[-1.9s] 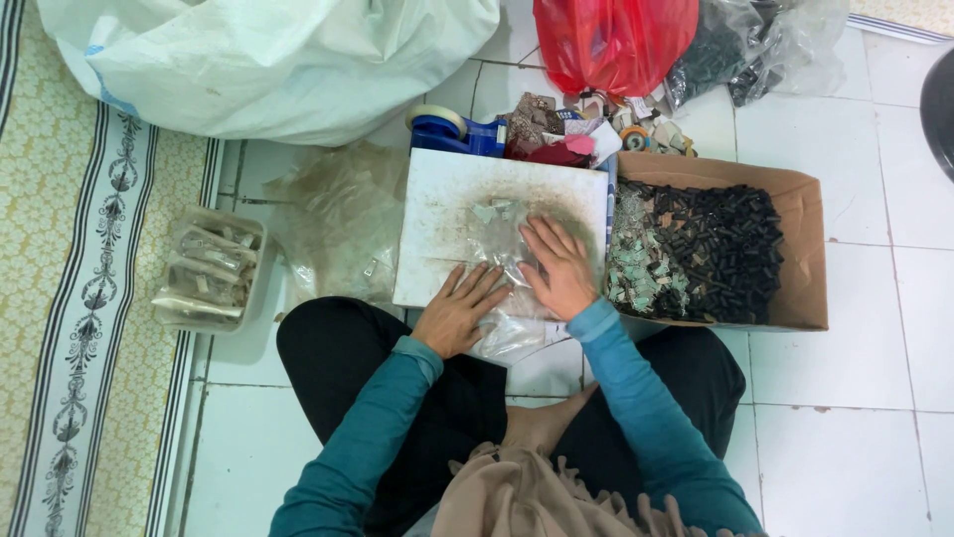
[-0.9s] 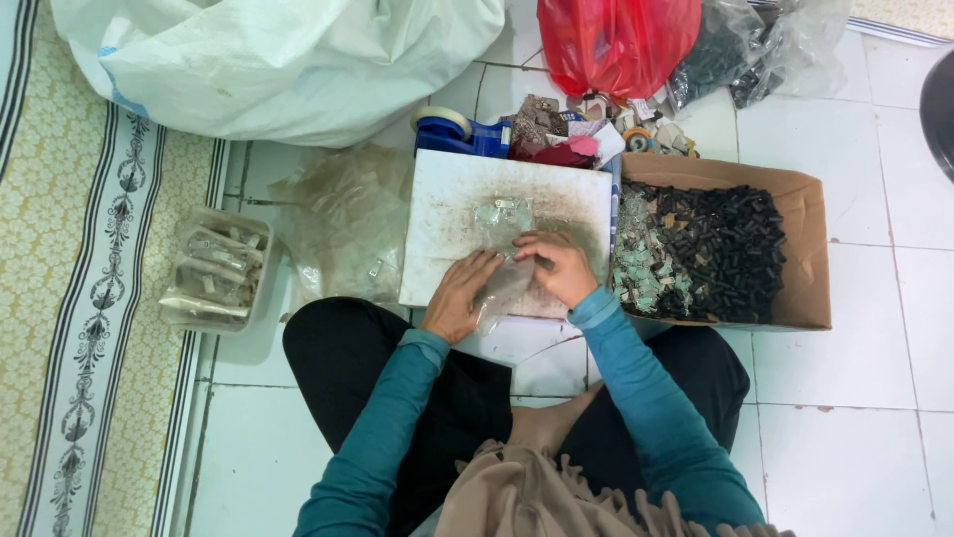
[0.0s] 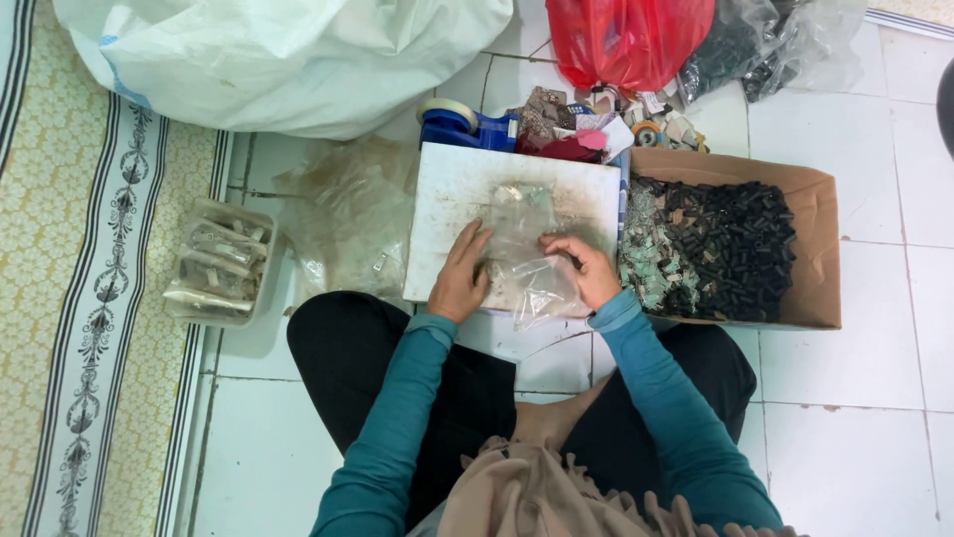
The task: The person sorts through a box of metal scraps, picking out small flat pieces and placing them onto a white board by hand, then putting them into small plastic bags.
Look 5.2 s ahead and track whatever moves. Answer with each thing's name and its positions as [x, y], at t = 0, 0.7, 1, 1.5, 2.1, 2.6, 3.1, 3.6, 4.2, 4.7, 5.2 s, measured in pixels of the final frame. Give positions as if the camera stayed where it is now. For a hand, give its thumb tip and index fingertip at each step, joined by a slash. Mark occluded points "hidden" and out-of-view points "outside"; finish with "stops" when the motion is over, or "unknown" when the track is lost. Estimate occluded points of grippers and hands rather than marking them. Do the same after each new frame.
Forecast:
left hand: [481, 270]/[492, 229] [523, 286]/[537, 265] [523, 286]/[537, 265] [531, 299]/[543, 280] [499, 293]/[485, 273] [492, 284]/[481, 258] [546, 317]/[541, 272] [503, 306]/[520, 259] [495, 302]/[514, 256] stops
right hand: [552, 259]/[546, 248] [561, 222]/[534, 209] [568, 232]/[542, 214] [550, 301]/[545, 285] [550, 286]/[566, 255] [553, 286]/[547, 265] [548, 289]/[540, 263] [540, 284]/[539, 248] [513, 308]/[521, 262] [517, 314]/[520, 264] [525, 308]/[517, 255]

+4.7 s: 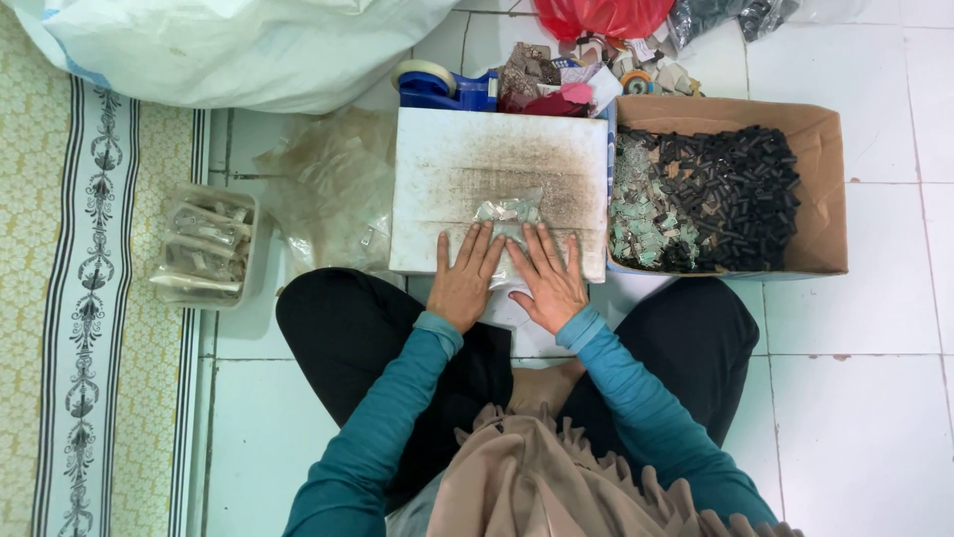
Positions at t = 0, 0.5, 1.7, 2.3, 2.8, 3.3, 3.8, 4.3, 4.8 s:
left hand: [491, 284]/[503, 237] [488, 283]/[500, 237] [486, 272]/[495, 255] [479, 247]/[471, 218] [494, 249]/[501, 237] [487, 261]/[501, 240] [493, 258]/[497, 249] [492, 259]/[494, 256] [487, 257]/[486, 254]
right hand: [510, 292]/[508, 241] [517, 285]/[504, 232] [534, 257]/[541, 260] [529, 247]/[543, 228] [534, 245]/[530, 233] [534, 247]/[520, 236] [527, 254]/[527, 248] [526, 256]/[522, 250] [530, 248]/[530, 245]

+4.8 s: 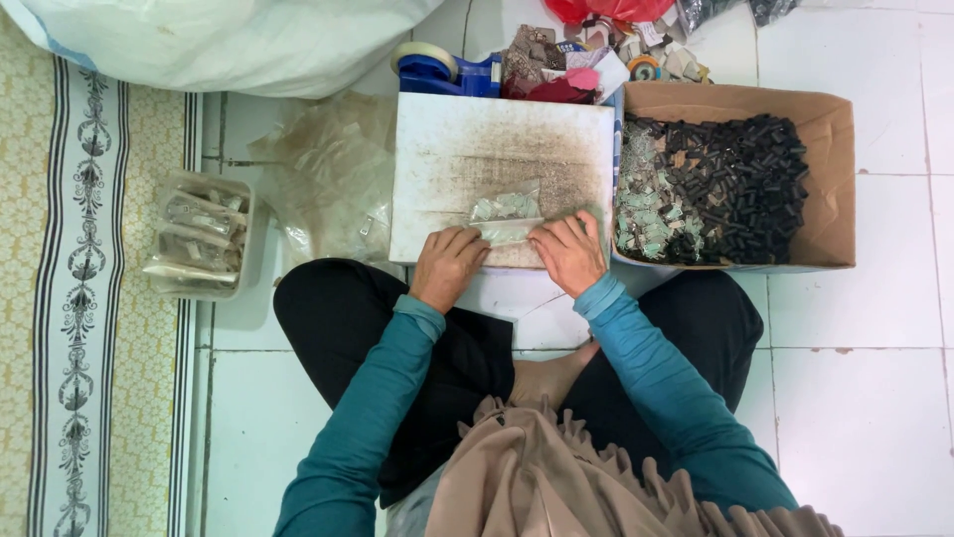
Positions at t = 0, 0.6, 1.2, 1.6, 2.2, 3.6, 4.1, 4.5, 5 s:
small clear plastic bag of metal pieces: [505, 218] [506, 216] [506, 217] [504, 216] [509, 218] [503, 234] [516, 240] [525, 244] [523, 244]
left hand: [487, 248]/[486, 245] [482, 239]/[484, 235] [477, 240]/[489, 234] [489, 245]/[487, 234] [482, 242]/[483, 235] [494, 262]/[507, 247] [510, 274]/[521, 252] [519, 275]/[527, 252] [519, 276]/[527, 252]
right hand: [531, 239]/[532, 235] [535, 229]/[530, 223] [530, 237]/[525, 229] [525, 237]/[524, 227] [530, 238]/[532, 230] [519, 243]/[543, 243] [538, 116]/[540, 106] [504, 91]/[506, 97] [505, 102]/[510, 107]

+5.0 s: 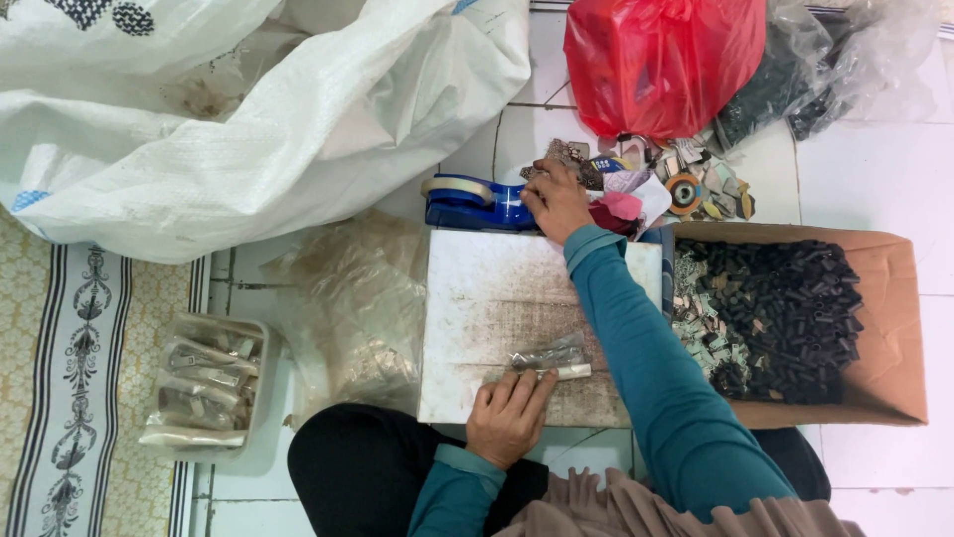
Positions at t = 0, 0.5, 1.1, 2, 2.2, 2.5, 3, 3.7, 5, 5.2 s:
small clear plastic bag of metal pieces: [549, 359] [548, 359] [550, 349] [559, 328] [559, 329] [560, 335] [560, 340] [552, 338] [203, 446] [200, 454]
left hand: [544, 396]/[553, 371] [543, 391]/[554, 370] [547, 383]/[555, 361] [549, 363]/[561, 343] [552, 368]/[565, 346] [555, 374]/[568, 351] [557, 378]/[570, 356] [537, 371]/[535, 341] [184, 498]/[187, 469] [185, 518]/[161, 508]
right hand: [523, 194]/[528, 196] [551, 185]/[552, 195] [579, 157]/[566, 167] [618, 332]/[568, 331] [611, 334]/[566, 330] [598, 338]/[565, 333] [581, 360]/[562, 332] [574, 347]/[574, 339] [251, 437]/[222, 399] [249, 437]/[218, 400]

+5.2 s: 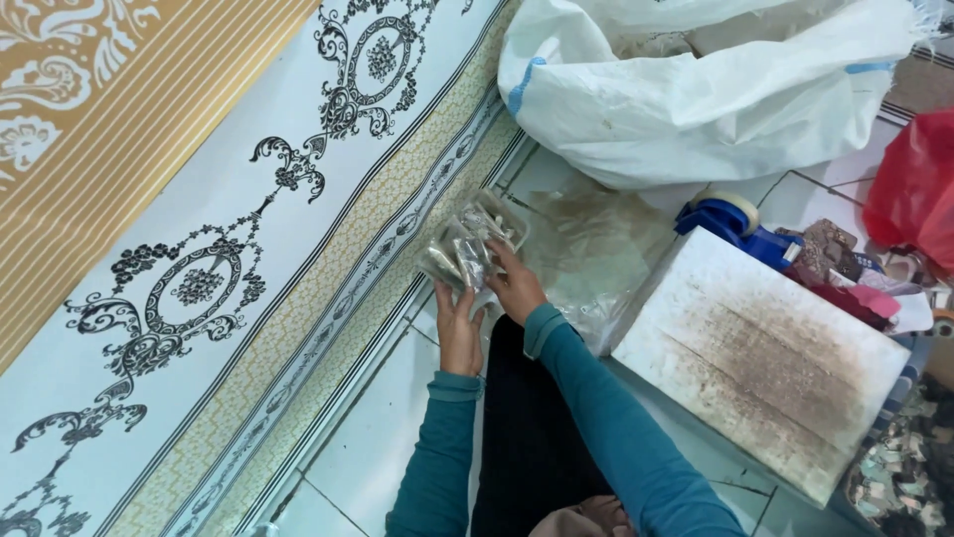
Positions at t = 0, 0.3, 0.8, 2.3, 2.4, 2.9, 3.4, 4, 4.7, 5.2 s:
dark red and pink cloth: hidden hidden hidden [841, 290] [792, 338] [771, 367] [724, 352] [711, 323] [770, 358] [704, 295]
left hand: [472, 280]/[435, 276] [484, 292]/[471, 276] [499, 284]/[475, 261] [718, 323]/[734, 315] [690, 326]/[696, 318] [785, 376]/[779, 370] [700, 375]/[713, 359] [741, 295]/[734, 316] [789, 410]/[820, 373] [705, 276]/[701, 278]
right hand: [489, 275]/[487, 239] [491, 289]/[485, 267] [496, 278]/[490, 243] [951, 308]/[878, 280] [897, 364]/[830, 332] [819, 366]/[819, 327] [665, 367]/[678, 327] [703, 344]/[740, 308] [830, 352]/[762, 304] [817, 373]/[734, 316]

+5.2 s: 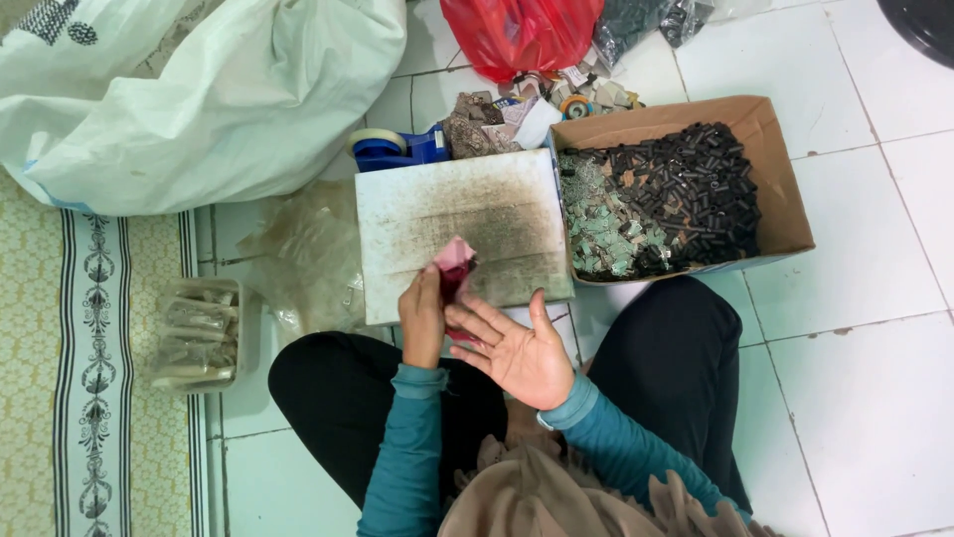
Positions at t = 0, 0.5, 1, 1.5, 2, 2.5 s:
dark red and pink cloth: [455, 277] [527, 297] [521, 337] [525, 293] [521, 304] [542, 333]
left hand: [431, 273]/[440, 268] [559, 359]/[544, 308] [505, 307]/[461, 243] [566, 371]/[533, 311] [506, 322]/[512, 287] [539, 321]/[530, 301]
right hand: [543, 292]/[464, 295] [547, 277]/[495, 271] [492, 329]/[461, 311] [547, 272]/[509, 250] [505, 306]/[501, 302] [529, 297]/[531, 291]

